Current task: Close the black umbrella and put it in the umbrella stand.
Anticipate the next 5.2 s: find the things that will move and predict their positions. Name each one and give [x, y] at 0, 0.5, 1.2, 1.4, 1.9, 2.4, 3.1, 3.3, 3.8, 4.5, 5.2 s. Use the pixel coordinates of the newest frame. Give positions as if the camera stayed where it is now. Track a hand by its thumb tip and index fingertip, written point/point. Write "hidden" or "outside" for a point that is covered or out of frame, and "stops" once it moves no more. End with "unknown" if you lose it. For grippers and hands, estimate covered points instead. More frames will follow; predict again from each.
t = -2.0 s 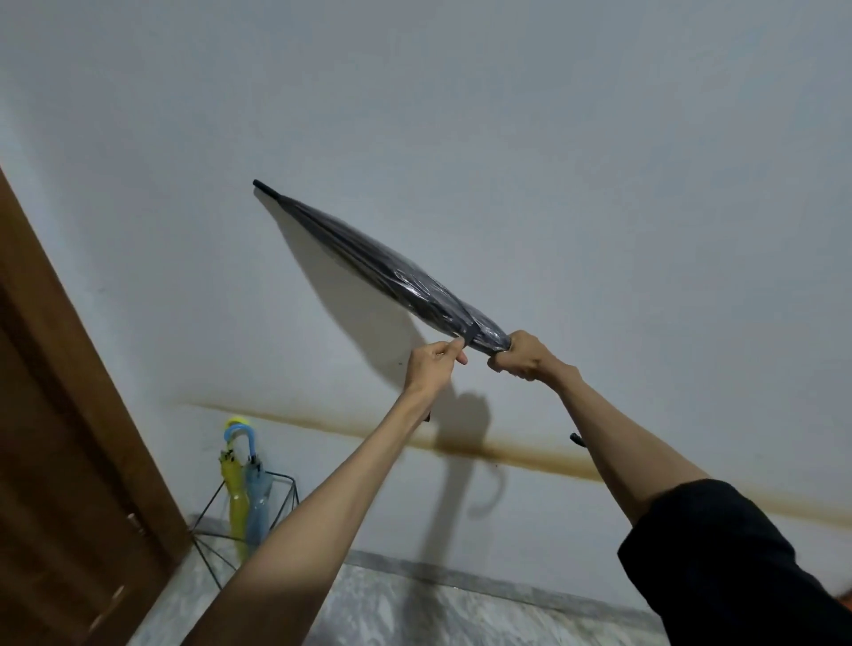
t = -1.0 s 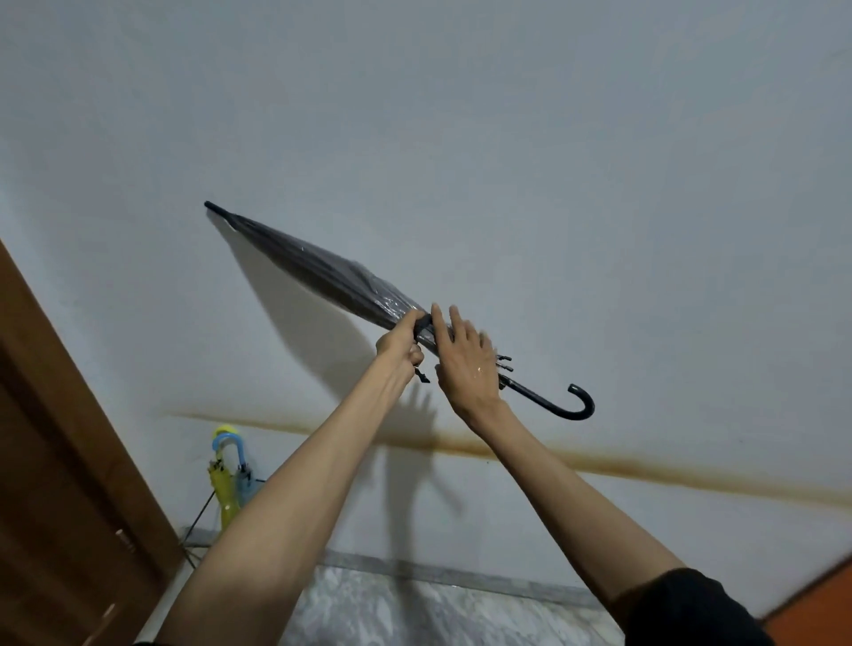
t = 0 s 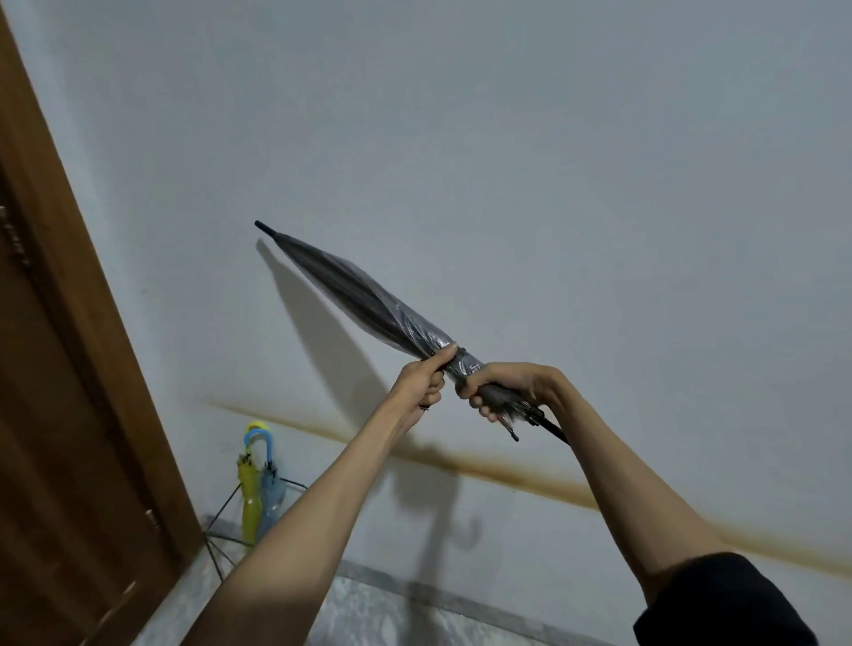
black umbrella: [423, 340] [417, 346] [419, 328] [419, 330] [452, 321] [469, 337] [475, 355] [475, 353] [450, 341] [406, 333] [394, 364]
left hand: [458, 347]/[442, 367] [456, 351]/[448, 368] [440, 351]/[446, 359] [441, 357]/[448, 357] [478, 355]/[479, 356] [500, 352]/[506, 353] [508, 374]/[508, 377] [504, 369]/[500, 378] [475, 363]/[474, 368] [431, 352]/[429, 357] [412, 409]/[396, 332]
right hand: [462, 401]/[469, 398] [482, 418]/[466, 357] [456, 395]/[467, 383] [462, 392]/[473, 384] [498, 395]/[503, 378] [514, 376]/[517, 345] [505, 393]/[519, 389] [496, 399]/[510, 397] [475, 395]/[489, 393] [437, 386]/[451, 385] [439, 401]/[448, 395]

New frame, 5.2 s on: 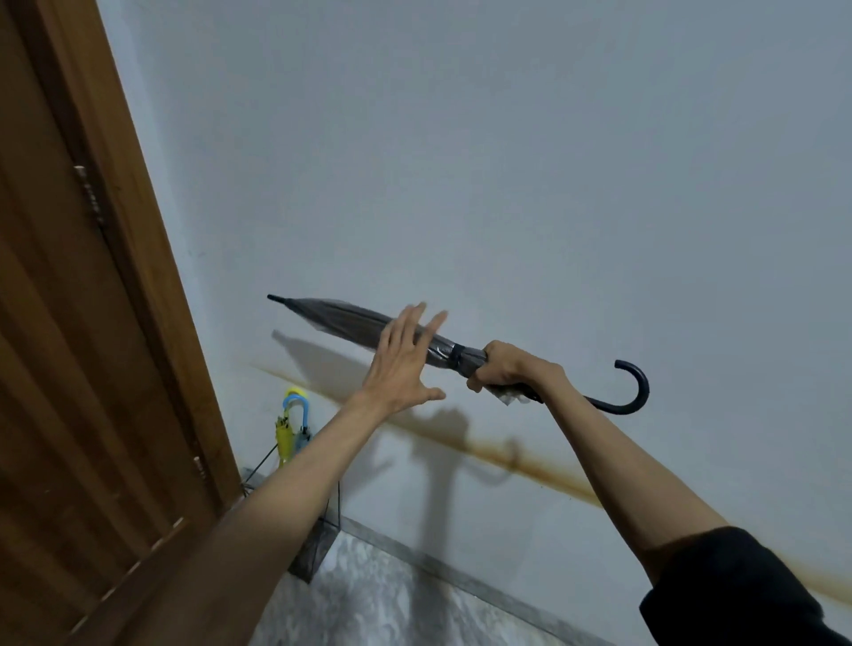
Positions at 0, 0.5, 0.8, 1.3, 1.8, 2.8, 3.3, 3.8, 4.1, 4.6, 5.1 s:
black umbrella: [433, 348] [428, 357] [413, 364] [399, 420] [359, 434] [288, 420] [308, 482] [325, 504] stops
left hand: [447, 395]/[437, 315] [420, 358]/[428, 346] [415, 383]/[418, 367] [422, 398]/[409, 389] [398, 412]/[373, 411] [285, 369]/[270, 375] [288, 418]/[280, 428] [295, 460]/[301, 449] [294, 458]/[296, 450] [295, 453]/[294, 448] [302, 428]/[293, 435]
right hand: [475, 390]/[485, 384] [456, 390]/[472, 365] [437, 344]/[481, 267] [402, 348]/[413, 335] [377, 262]/[380, 270] [254, 298]/[258, 299] [280, 388]/[283, 387] [293, 419]/[292, 416] [296, 417]/[294, 416] [301, 416]/[306, 409] [313, 408]/[314, 388]

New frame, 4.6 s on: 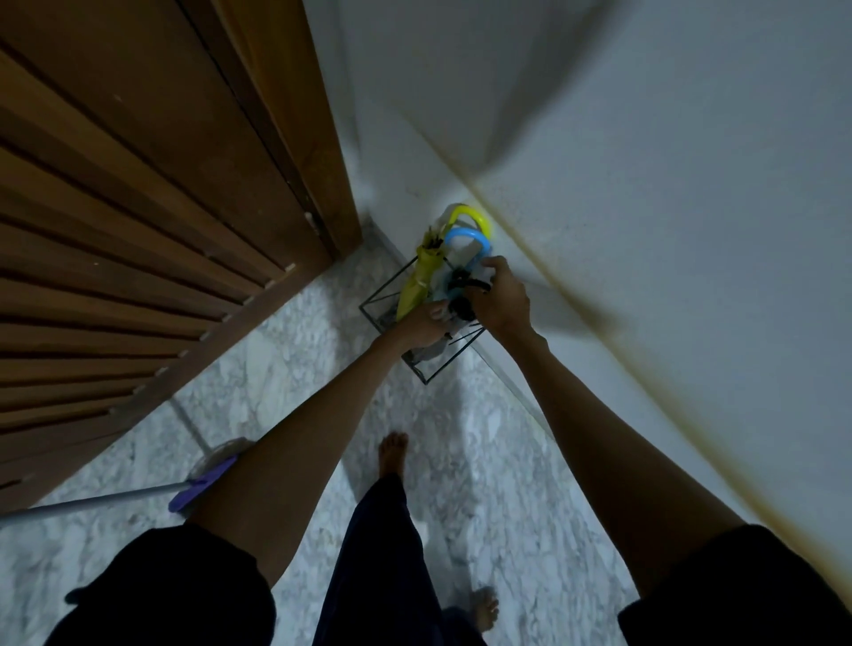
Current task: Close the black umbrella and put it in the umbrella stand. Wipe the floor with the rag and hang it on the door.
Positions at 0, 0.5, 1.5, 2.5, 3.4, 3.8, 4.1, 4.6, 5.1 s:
left hand: [442, 325]/[441, 303] [481, 384]/[457, 366] unknown
right hand: [471, 285]/[482, 265] [518, 357]/[532, 293] unknown

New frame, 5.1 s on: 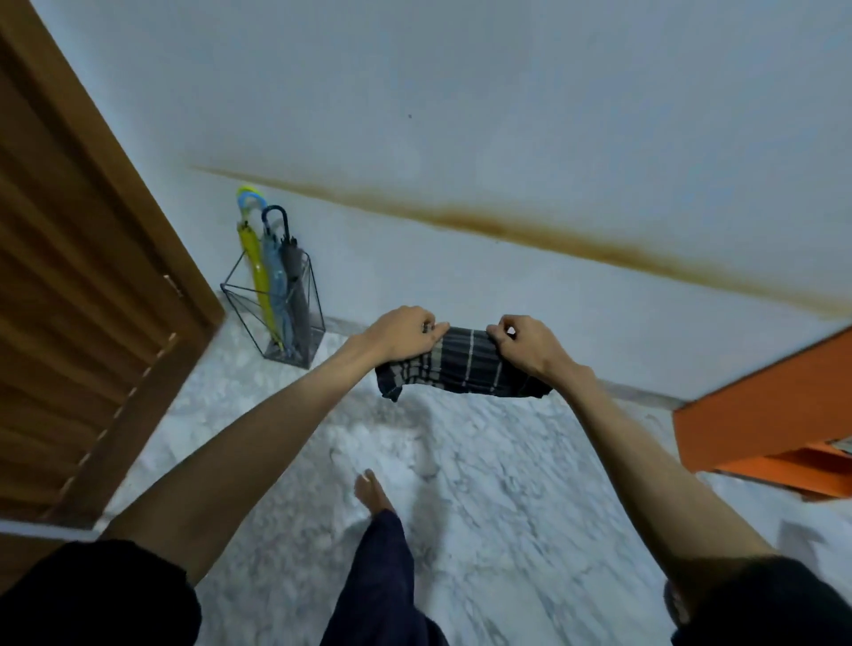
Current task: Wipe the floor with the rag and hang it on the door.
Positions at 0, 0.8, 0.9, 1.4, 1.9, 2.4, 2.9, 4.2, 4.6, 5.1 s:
dark plaid rag: [462, 362] [377, 357] [371, 366] [335, 347] [330, 356] [325, 356] [358, 366] [391, 371] [420, 378] [493, 391]
left hand: [449, 322]/[418, 341] [375, 358]/[362, 354] [367, 370]/[357, 365] [333, 363]/[329, 359] [337, 369]/[328, 361] [336, 366]/[324, 358] [369, 378]/[357, 371] [397, 387]/[387, 373] [429, 392]/[417, 380] [500, 407]/[491, 394]
right hand: [492, 325]/[499, 345] [389, 350]/[392, 349] [384, 362]/[386, 357] [346, 340]/[342, 335] [339, 349]/[341, 350] [331, 352]/[327, 339] [368, 361]/[362, 349] [399, 369]/[398, 356] [428, 376]/[427, 363] [504, 393]/[504, 379]

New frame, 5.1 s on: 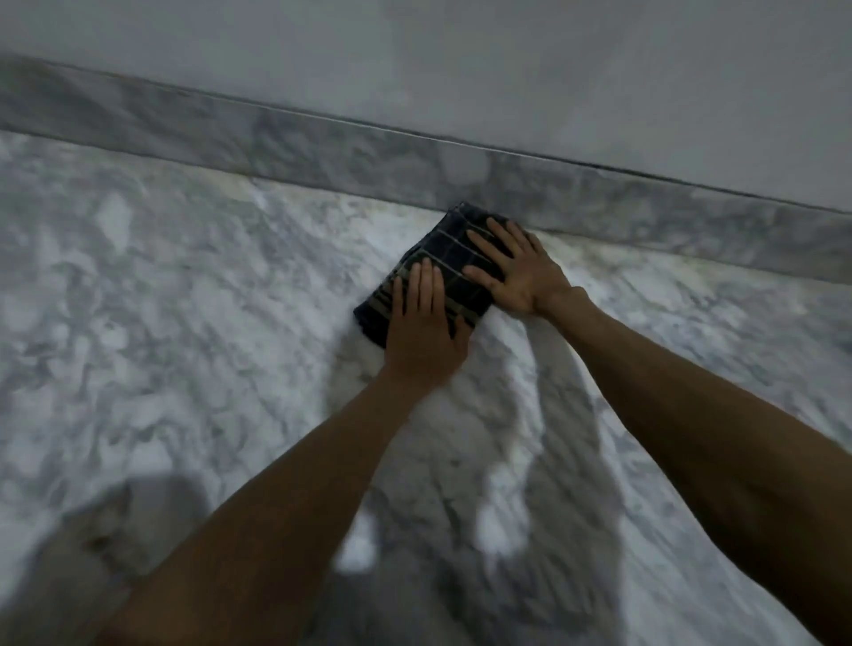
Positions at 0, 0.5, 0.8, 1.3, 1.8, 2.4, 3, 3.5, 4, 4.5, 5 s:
dark plaid rag: [439, 270] [624, 290] [708, 292] [757, 360] [773, 432] [743, 436] [529, 371] [426, 329] [365, 350] [283, 359] [274, 343]
left hand: [456, 314]/[430, 278] [633, 332]/[608, 292] [708, 339]/[688, 292] [744, 397]/[749, 347] [768, 465]/[752, 401] [721, 426]/[746, 382] [501, 355]/[537, 323] [398, 315]/[432, 278] [331, 347]/[365, 302] [250, 358]/[273, 304] [256, 330]/[278, 286]
right hand: [467, 269]/[471, 230] [653, 295]/[662, 262] [732, 304]/[751, 281] [779, 384]/[814, 369] [823, 443]/outside [754, 464]/[800, 460] [509, 393]/[557, 380] [404, 351]/[453, 334] [340, 382]/[392, 360] [253, 393]/[293, 346] [251, 376]/[297, 337]

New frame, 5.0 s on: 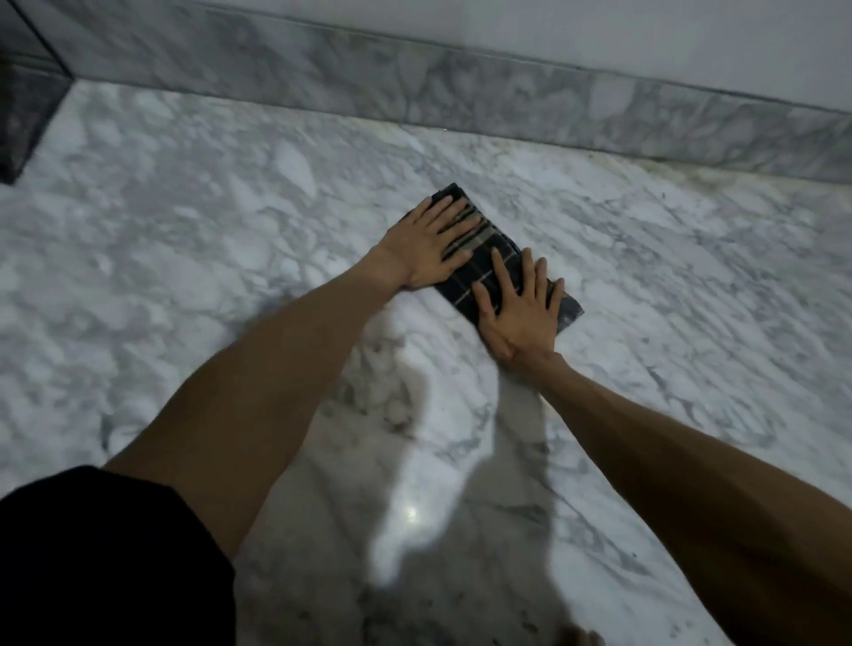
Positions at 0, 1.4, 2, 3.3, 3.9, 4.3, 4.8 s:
dark plaid rag: [482, 260] [90, 286] [48, 356] [509, 388] [503, 373] [567, 372] [774, 357]
left hand: [467, 250]/[472, 213] [46, 288]/[34, 242] [31, 392]/outside [522, 418]/[466, 385] [524, 401]/[471, 362] [584, 399]/[529, 369] [791, 380]/[746, 335]
right hand: [479, 285]/[498, 254] [78, 317]/[94, 267] [90, 334]/[59, 303] [545, 375]/[521, 322] [537, 358]/[526, 318] [601, 355]/[588, 316] [818, 355]/[806, 320]

